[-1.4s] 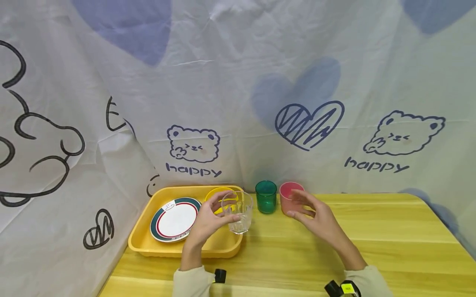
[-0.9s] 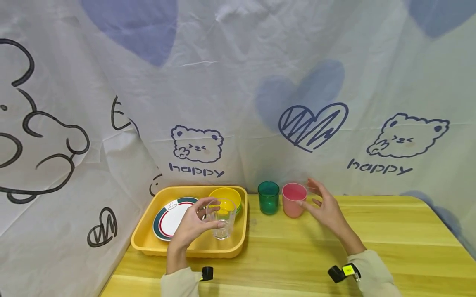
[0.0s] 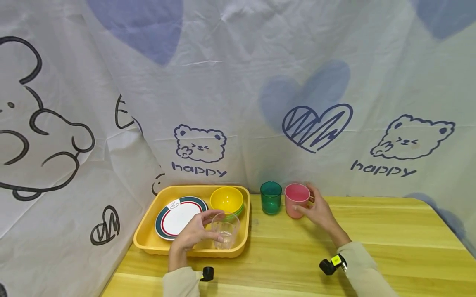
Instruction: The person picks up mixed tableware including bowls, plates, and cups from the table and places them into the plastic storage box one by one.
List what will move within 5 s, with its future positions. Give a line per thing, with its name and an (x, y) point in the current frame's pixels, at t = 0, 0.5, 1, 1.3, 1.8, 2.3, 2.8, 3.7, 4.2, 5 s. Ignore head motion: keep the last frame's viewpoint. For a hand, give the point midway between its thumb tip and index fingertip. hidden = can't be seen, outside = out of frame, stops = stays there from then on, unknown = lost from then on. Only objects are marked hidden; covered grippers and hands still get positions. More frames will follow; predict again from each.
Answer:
pink plastic cup: (297, 200) (298, 200) (304, 199) (308, 197) (313, 197) (319, 197) (314, 201) (298, 217) (295, 219) (264, 206)
left hand: (223, 221) (223, 222) (220, 220) (217, 210) (227, 196) (248, 196) (267, 199) (286, 207) (287, 210) (256, 197)
right hand: (296, 193) (297, 192) (303, 191) (308, 190) (314, 190) (319, 190) (313, 194) (297, 208) (293, 210) (288, 200)

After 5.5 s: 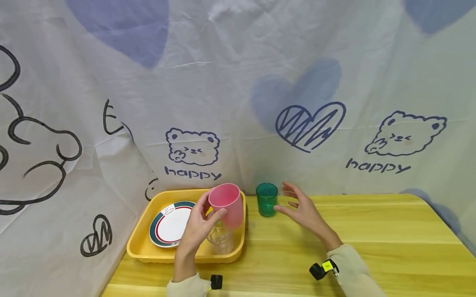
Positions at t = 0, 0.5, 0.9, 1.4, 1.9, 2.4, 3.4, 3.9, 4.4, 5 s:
pink plastic cup: (227, 205) (215, 217) (217, 223) stops
green translucent cup: (267, 200) (267, 200) (266, 199) (267, 199) (274, 199) (286, 200) (291, 207) (288, 211) (286, 215) (281, 208)
left hand: (223, 197) (211, 205) (213, 213) (213, 215) (213, 206) (231, 199) (262, 200) (276, 205) (278, 205) (272, 202)
right hand: (275, 192) (268, 191) (266, 193) (267, 193) (274, 193) (285, 194) (288, 202) (286, 207) stops

